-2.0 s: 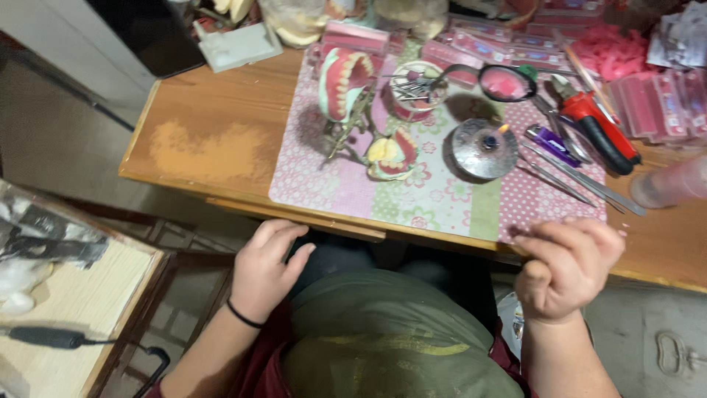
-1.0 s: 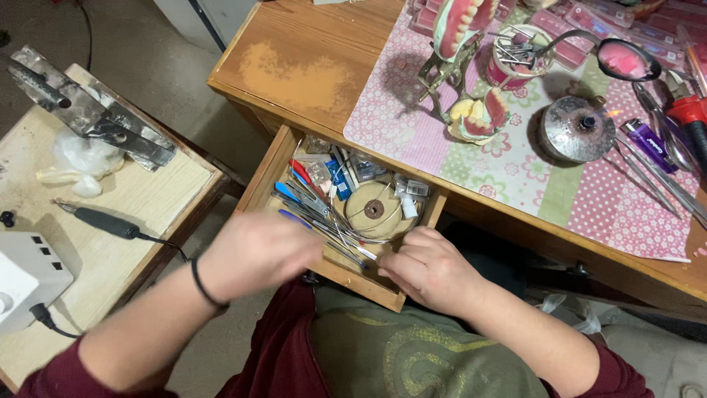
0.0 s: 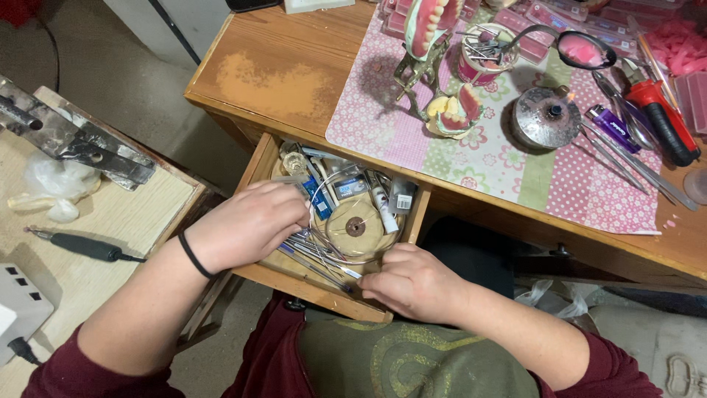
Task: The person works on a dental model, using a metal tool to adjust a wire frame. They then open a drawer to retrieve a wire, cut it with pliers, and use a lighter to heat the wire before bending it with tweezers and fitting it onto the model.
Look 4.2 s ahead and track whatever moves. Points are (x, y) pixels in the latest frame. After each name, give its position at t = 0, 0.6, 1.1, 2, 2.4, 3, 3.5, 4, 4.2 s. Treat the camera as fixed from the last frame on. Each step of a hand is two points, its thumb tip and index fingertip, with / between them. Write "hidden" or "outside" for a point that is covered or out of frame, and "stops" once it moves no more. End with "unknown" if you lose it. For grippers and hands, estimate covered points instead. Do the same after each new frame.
wire coil with clear plastic tag: hidden hidden hidden hidden (317, 218) (313, 201) (220, 131) (154, 109) (215, 125)
left hand: (302, 227)/(305, 222) (308, 246)/(310, 235) (314, 244)/(320, 226) (302, 255)/(301, 220) (304, 201)/(305, 189) (338, 196)/(338, 176) (231, 87)/(228, 84) (88, 28)/(89, 30) (177, 59)/(180, 70)
right hand: (359, 291)/(360, 283) (372, 218)/(350, 207) (366, 217)/(358, 202) (379, 224)/(369, 223) (349, 270)/(351, 270) (368, 257)/(376, 255) (372, 232)/(373, 227) (353, 262)/(351, 254) (368, 224)/(363, 194)

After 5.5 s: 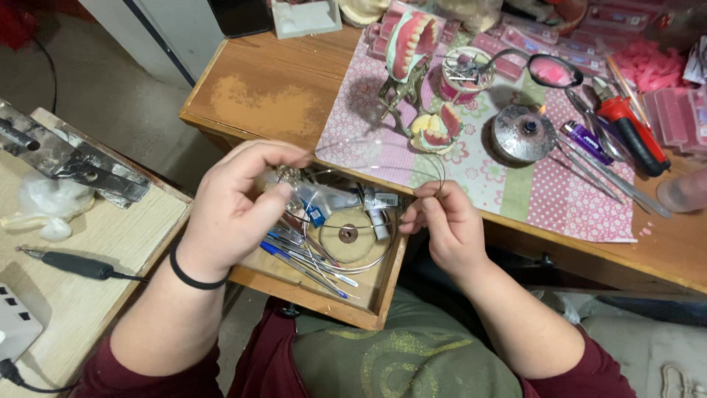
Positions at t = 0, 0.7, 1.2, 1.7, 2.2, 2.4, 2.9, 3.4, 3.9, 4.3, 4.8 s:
wire coil with clear plastic tag: (359, 188) (358, 185) (341, 202) (331, 234) (305, 217) (317, 210) (282, 222) (287, 197) (289, 182) stops
red and black cutting pliers: (627, 125) (627, 125) (627, 125) (627, 125) (623, 114) (621, 114) (706, 141) (429, 203) (391, 225) (387, 220) (385, 216)
left hand: (291, 188)/(303, 164) (333, 160)/(338, 168) (292, 167)/(311, 172) (290, 239)/(295, 252) (276, 229)/(288, 233) (277, 224)/(293, 219) (272, 252)/(273, 240) (318, 231)/(327, 215) (348, 219)/(353, 188) (354, 221)/(362, 195) (352, 221)/(361, 194)
right hand: (428, 200)/(418, 194) (422, 204)/(413, 199) (419, 201)/(409, 197) (414, 212)/(407, 184) (637, 140)/(648, 136) (635, 137)/(651, 136) (692, 175)/(690, 153) (408, 249)/(405, 211) (408, 257)/(385, 241) (408, 249)/(389, 242) (409, 246)/(392, 242)

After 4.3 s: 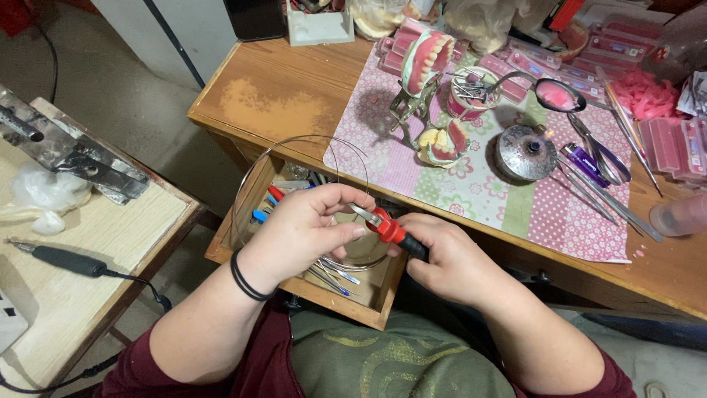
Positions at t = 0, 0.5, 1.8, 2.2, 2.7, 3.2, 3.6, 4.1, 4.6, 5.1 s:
wire coil with clear plastic tag: (298, 192) (297, 190) (294, 160) (287, 164) (268, 140) (288, 75) (271, 68) (280, 177) (294, 240) (316, 209)
red and black cutting pliers: (393, 232) (391, 228) (381, 225) (378, 215) (392, 206) (425, 203) (425, 205) (403, 208) (402, 170) (403, 176)
left hand: (362, 232)/(370, 205) (359, 232)/(369, 204) (347, 217)/(354, 215) (341, 206)/(345, 213) (326, 166)/(326, 172) (363, 127)/(357, 129) (360, 118)/(353, 118) (311, 225)/(310, 172) (291, 245)/(307, 188) (271, 160)/(256, 156)
right hand: (413, 262)/(395, 254) (415, 259)/(398, 254) (405, 238)/(382, 206) (394, 219)/(387, 197) (408, 205)/(410, 189) (446, 204)/(440, 185) (444, 203)/(439, 186) (388, 216)/(380, 193) (366, 197)/(361, 180) (369, 225)/(366, 202)

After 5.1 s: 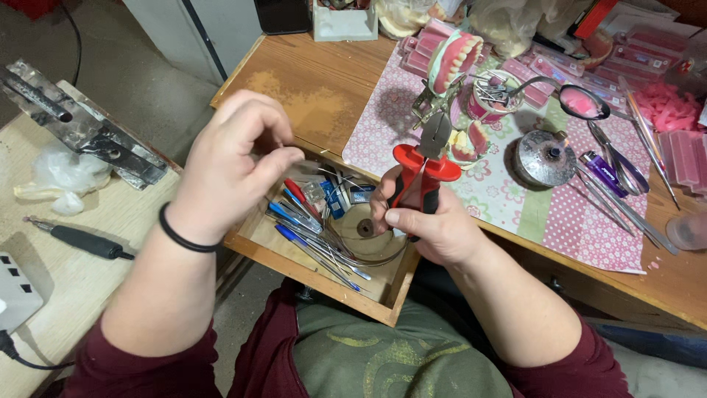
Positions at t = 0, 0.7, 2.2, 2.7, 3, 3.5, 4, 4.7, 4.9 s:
wire coil with clear plastic tag: (337, 199) (304, 180) (251, 194) (277, 174) (278, 184) (274, 192) (274, 192) (282, 150) (285, 150)
red and black cutting pliers: (424, 171) (368, 208) (437, 166) (383, 210) (379, 213) (376, 214) (376, 214) (364, 218) (363, 217)
left hand: (296, 149)/(282, 143) (314, 195)/(319, 195) (256, 220)/(266, 211) (320, 209)/(327, 179) (334, 220)/(346, 188) (331, 226)/(349, 195) (331, 224)/(349, 193) (340, 213)/(334, 227) (333, 208)/(333, 225)
right hand: (388, 218)/(386, 195) (325, 236)/(322, 219) (404, 204)/(434, 164) (404, 245)/(381, 235) (402, 243)/(377, 234) (399, 242)/(380, 238) (399, 241)/(380, 237) (392, 228)/(366, 198) (384, 223)/(368, 196)

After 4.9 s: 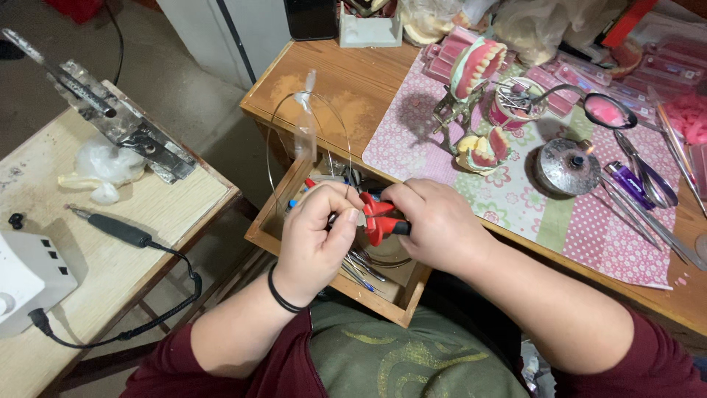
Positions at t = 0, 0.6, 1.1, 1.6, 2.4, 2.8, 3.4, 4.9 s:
wooden drawer: (348, 234) (348, 234) (348, 234) (348, 234) (348, 234) (354, 234) (368, 190) hidden
wire coil with clear plastic tag: (309, 149) (294, 102) (340, 80) (289, 91) (388, 237) (392, 233) hidden hidden
red and black cutting pliers: (380, 219) (432, 215) (466, 209) (654, 196) (674, 162) (681, 162) stops
left hand: (353, 207)/(352, 224) (366, 152)/(357, 158) (395, 125)/(391, 126) (304, 143)/(330, 127) (355, 288)/(339, 294) (360, 320)/(392, 256) (367, 210)/(360, 161) (448, 191)/(440, 194)
right hand: (401, 225)/(386, 198) (448, 221)/(439, 195) (481, 214)/(473, 192) (627, 226)/(667, 183) outside (555, 225)/(545, 212) (571, 223)/(576, 212) (559, 218)/(558, 211)

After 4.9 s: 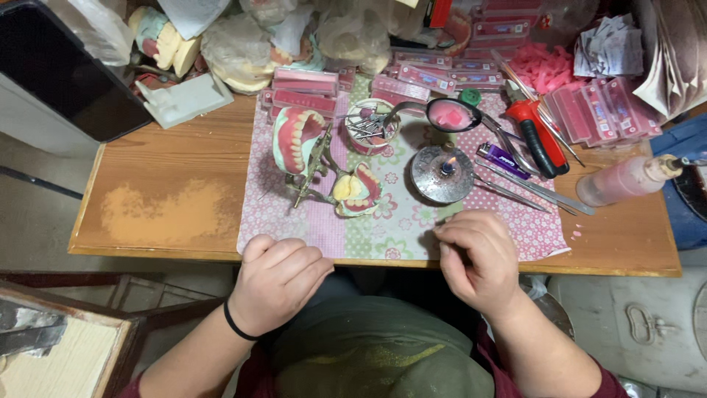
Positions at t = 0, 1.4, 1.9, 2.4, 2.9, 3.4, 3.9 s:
small metal bending pliers: (506, 138) (506, 138) (499, 136) (504, 141) (504, 138) (605, 122) (424, 238)
short piece of wire: hidden (424, 227) (398, 213) (397, 219) (390, 216) (389, 213) (398, 214)
left hand: (331, 261)/(325, 265) (419, 233)/(418, 225) (394, 222)/(388, 215) (391, 228)/(385, 225) (384, 226)/(378, 222) (383, 224)/(374, 222) (389, 220)/(382, 217)
right hand: (445, 242)/(441, 235) (431, 227)/(426, 221) (529, 147)/(544, 139) (520, 157)/(521, 151) (529, 150)/(530, 152) (581, 134)/(575, 138) (427, 258)/(405, 246)

